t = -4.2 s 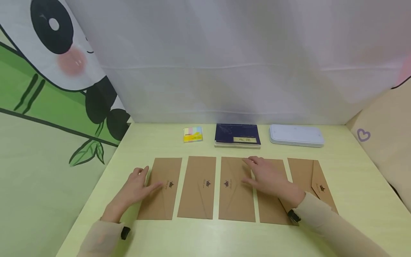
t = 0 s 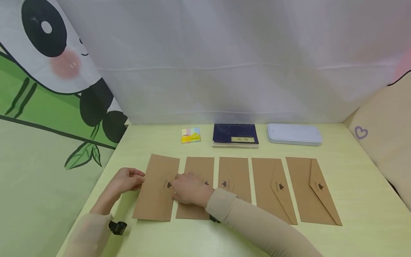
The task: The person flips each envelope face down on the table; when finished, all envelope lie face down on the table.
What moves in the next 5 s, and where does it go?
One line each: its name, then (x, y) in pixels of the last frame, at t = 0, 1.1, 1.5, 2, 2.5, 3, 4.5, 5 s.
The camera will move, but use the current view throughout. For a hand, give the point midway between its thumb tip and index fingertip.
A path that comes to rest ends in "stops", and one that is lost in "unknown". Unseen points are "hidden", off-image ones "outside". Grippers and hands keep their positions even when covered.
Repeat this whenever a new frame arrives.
left hand: (139, 178) (152, 172) (155, 174) (160, 178) (159, 177) (157, 178) (144, 183) (143, 184)
right hand: (170, 193) (156, 184) (155, 181) (155, 175) (155, 173) (157, 173) (167, 193) (167, 194)

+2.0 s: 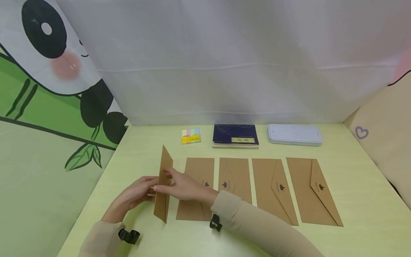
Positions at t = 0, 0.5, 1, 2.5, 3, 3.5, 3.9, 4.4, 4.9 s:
brown paper envelope: (164, 183) (164, 182) (161, 183) (158, 189) stops
left hand: (160, 179) (160, 178) (158, 179) (144, 184) (144, 185) (144, 184) (155, 181) (174, 183) (178, 188)
right hand: (155, 176) (155, 174) (157, 175) (167, 194) (167, 195) (168, 195) (176, 187) (193, 185) (206, 189)

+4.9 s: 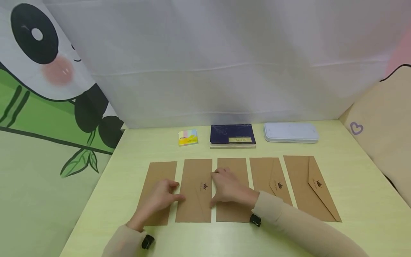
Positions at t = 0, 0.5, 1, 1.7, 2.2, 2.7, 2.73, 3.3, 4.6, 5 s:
brown paper envelope: (195, 190) (195, 190) (195, 190) (195, 190) (195, 190) (195, 189) (195, 189) (195, 187) (197, 182) (200, 180)
left hand: (177, 190) (179, 190) (178, 189) (178, 190) (178, 190) (176, 187) (176, 187) (175, 180) (190, 175) (194, 175)
right hand: (205, 190) (205, 191) (206, 194) (206, 194) (206, 194) (206, 194) (206, 194) (201, 189) (191, 171) (193, 167)

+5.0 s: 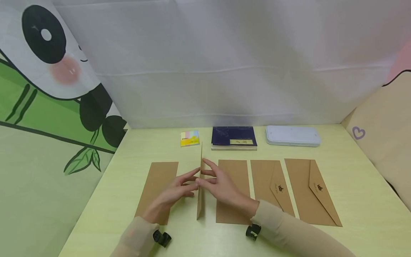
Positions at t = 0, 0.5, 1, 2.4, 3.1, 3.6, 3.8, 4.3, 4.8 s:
brown paper envelope: (200, 181) (199, 178) (197, 181) (196, 190) stops
left hand: (195, 176) (194, 173) (186, 179) (181, 191) (181, 192) (183, 192) (188, 191) (208, 186) (210, 194)
right hand: (195, 168) (199, 168) (202, 175) (204, 194) (203, 195) (208, 191) (216, 190) (231, 180) (238, 180)

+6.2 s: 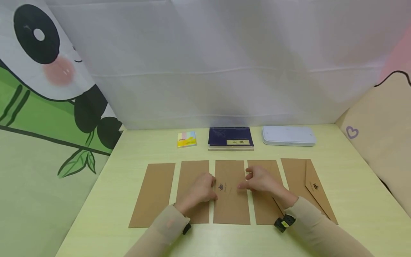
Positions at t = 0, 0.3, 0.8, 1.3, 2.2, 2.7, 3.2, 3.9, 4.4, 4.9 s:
brown paper envelope: (231, 191) (231, 191) (233, 189) (235, 188) (231, 186) (231, 183) stops
left hand: (209, 194) (209, 194) (211, 193) (221, 190) (224, 180) (225, 176) (225, 172) (222, 170) (220, 171) (214, 169)
right hand: (237, 178) (238, 177) (240, 177) (242, 176) (234, 177) (229, 181) (226, 180) (223, 175) (223, 176) (226, 181)

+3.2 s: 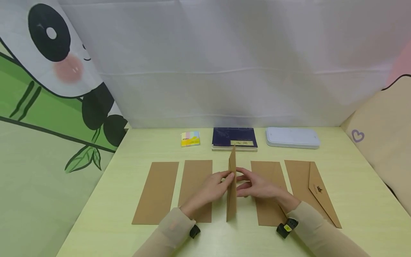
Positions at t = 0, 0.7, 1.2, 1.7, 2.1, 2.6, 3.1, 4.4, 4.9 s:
left hand: (228, 172) (225, 170) (224, 170) (217, 169) (214, 173) (214, 179) (213, 191) (216, 195) (233, 186)
right hand: (229, 180) (226, 175) (226, 176) (229, 181) (231, 185) (231, 187) (230, 190) (236, 191) (259, 181)

